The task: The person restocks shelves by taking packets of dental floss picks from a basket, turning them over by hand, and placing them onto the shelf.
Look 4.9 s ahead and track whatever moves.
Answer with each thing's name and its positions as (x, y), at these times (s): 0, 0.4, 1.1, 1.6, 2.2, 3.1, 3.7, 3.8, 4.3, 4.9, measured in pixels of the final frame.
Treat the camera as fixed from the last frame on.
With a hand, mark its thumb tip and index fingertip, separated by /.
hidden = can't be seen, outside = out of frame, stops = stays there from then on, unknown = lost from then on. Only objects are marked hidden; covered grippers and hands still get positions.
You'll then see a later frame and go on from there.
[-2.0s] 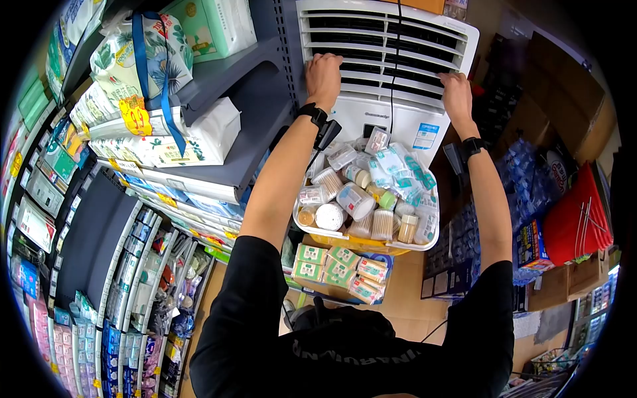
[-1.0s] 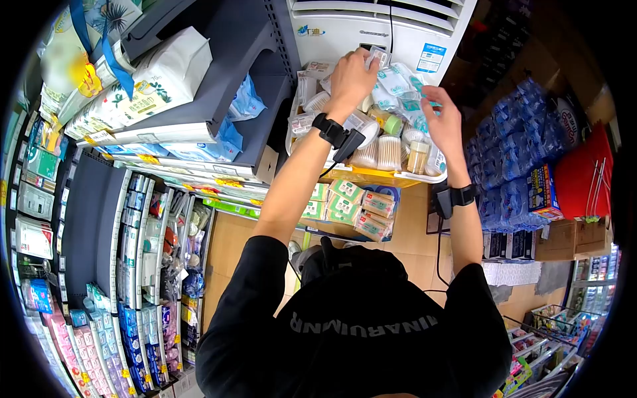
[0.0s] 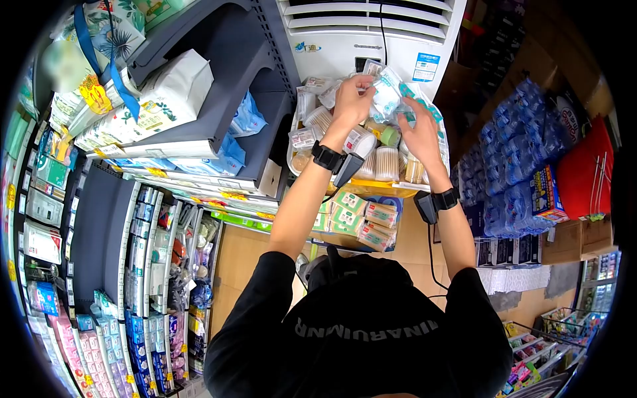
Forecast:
white and teal floss pick packet: (386, 95) (381, 98) (352, 176) (301, 233) (304, 283) (341, 285) (347, 295) stops
left hand: (374, 89)/(370, 81) (362, 111)/(362, 97) (326, 198)/(324, 182) (273, 241)/(283, 225) (274, 286)/(286, 275) (325, 309)/(333, 285) (320, 299)/(318, 281) (319, 298)/(318, 279) (318, 301)/(324, 291) (320, 302)/(326, 287)
right hand: (401, 116)/(406, 100) (403, 121)/(404, 104) (374, 196)/(382, 178) (317, 256)/(328, 239) (311, 304)/(328, 293) (335, 304)/(348, 285) (362, 309)/(367, 293) (364, 308)/(368, 292) (363, 312)/(367, 291) (362, 313)/(369, 293)

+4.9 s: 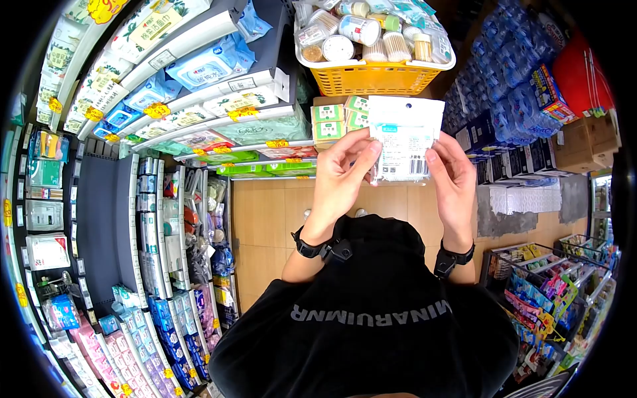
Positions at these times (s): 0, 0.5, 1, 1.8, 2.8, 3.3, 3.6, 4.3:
white and teal floss pick packet: (404, 138) (406, 137) (410, 135) (416, 124) (353, 126) (215, 166) (161, 211) (136, 279)
left hand: (377, 147)/(378, 135) (378, 143)/(385, 136) (386, 144)/(389, 135) (399, 149)/(404, 134) (328, 149)/(330, 141) (206, 193)/(208, 185) (161, 237)/(163, 229) (142, 297)/(141, 292)
right hand: (427, 154)/(426, 132) (430, 151)/(437, 124) (424, 152)/(447, 117) (413, 150)/(422, 128) (376, 136)/(374, 118) (231, 165)/(226, 150) (175, 209)/(170, 197) (140, 271)/(135, 264)

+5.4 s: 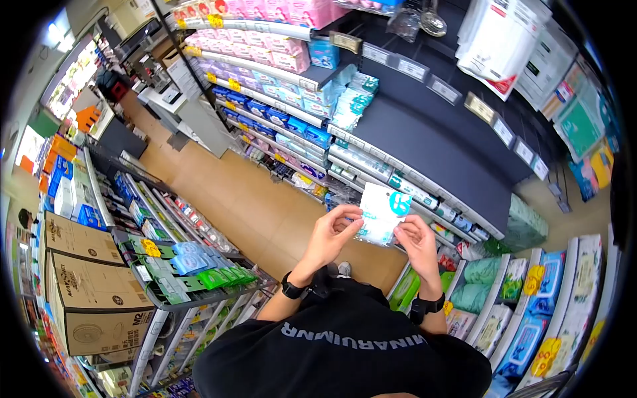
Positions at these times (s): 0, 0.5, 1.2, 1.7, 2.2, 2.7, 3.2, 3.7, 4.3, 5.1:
white and teal floss pick packet: (382, 214) (341, 156) (376, 90) (368, 92) (361, 93) stops
left hand: (362, 223)/(361, 214) (325, 166)/(324, 162) (339, 116)/(340, 110) (347, 125)/(344, 121) stops
right hand: (395, 230)/(398, 225) (356, 166)/(358, 162) (382, 98)/(387, 100) (385, 94)/(389, 91) (370, 94)/(372, 98) (369, 98)/(374, 97) (366, 94)/(372, 103) (373, 98)/(373, 104) (380, 91)/(378, 91) (378, 96)/(373, 94)

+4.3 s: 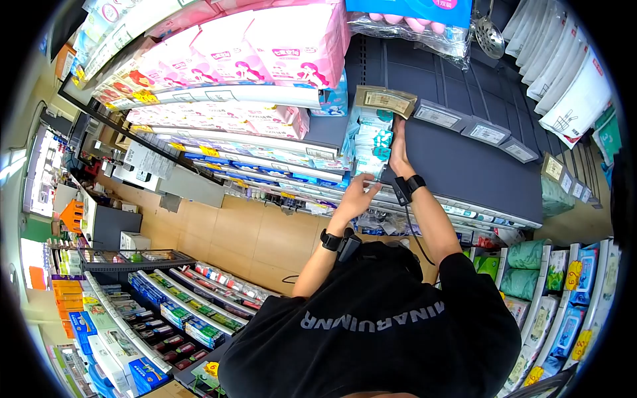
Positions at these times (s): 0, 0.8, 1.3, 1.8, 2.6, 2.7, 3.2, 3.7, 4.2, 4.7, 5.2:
left hand: (378, 186)/(371, 177) (376, 185)/(370, 177) (378, 184)/(372, 176) (379, 183)/(375, 176) (488, 241)/(492, 239) (501, 262)/(503, 261) (499, 382)/(503, 380) outside outside outside unknown
right hand: (405, 120)/(395, 113) (404, 128)/(391, 120) (403, 128)/(395, 120) (412, 129)/(406, 120) (528, 288)/(532, 263) (531, 314)/(537, 290) outside outside outside outside unknown

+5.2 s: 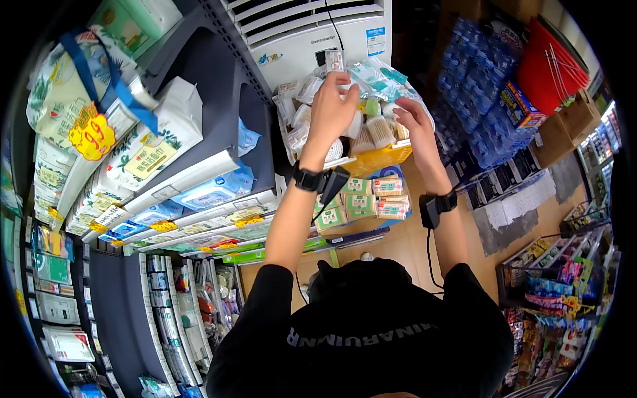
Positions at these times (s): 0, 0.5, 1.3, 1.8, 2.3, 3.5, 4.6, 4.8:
white and teal floss pick packet: (370, 78) (370, 78) (370, 75) (370, 70) (370, 72) (175, 327) (158, 352) (152, 343)
left hand: (357, 86)/(348, 79) (363, 69)/(353, 61) (364, 74)/(353, 62) (358, 67)/(350, 62) (356, 72)/(352, 70) (169, 353)/(168, 350) (156, 369)/(153, 364) (150, 360)/(147, 356)
right hand: (401, 112)/(397, 101) (390, 88)/(391, 80) (382, 85)/(384, 76) (384, 87)/(385, 75) (387, 93)/(389, 76) (174, 334)/(163, 330) (153, 351)/(142, 350) (151, 347)/(139, 345)

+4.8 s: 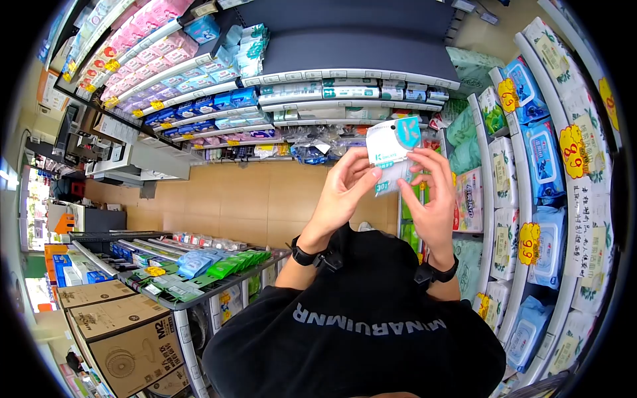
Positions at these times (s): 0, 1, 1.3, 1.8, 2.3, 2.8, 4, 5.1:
white and teal floss pick packet: (393, 155) (440, 151) (444, 165) (443, 172) (445, 171) (444, 169) (451, 158) (384, 153)
left hand: (378, 173)/(379, 155) (434, 180)/(434, 154) (429, 182)/(431, 160) (427, 175)/(425, 164) (427, 177)/(428, 164) (426, 175)/(427, 162) (441, 180)/(443, 164) (363, 163)/(361, 156)
right hand: (404, 183)/(412, 158) (440, 177)/(445, 155) (458, 175)/(459, 158) (460, 181)/(458, 163) (463, 181)/(462, 162) (462, 178)/(463, 159) (445, 185)/(453, 162) (403, 161)/(397, 147)

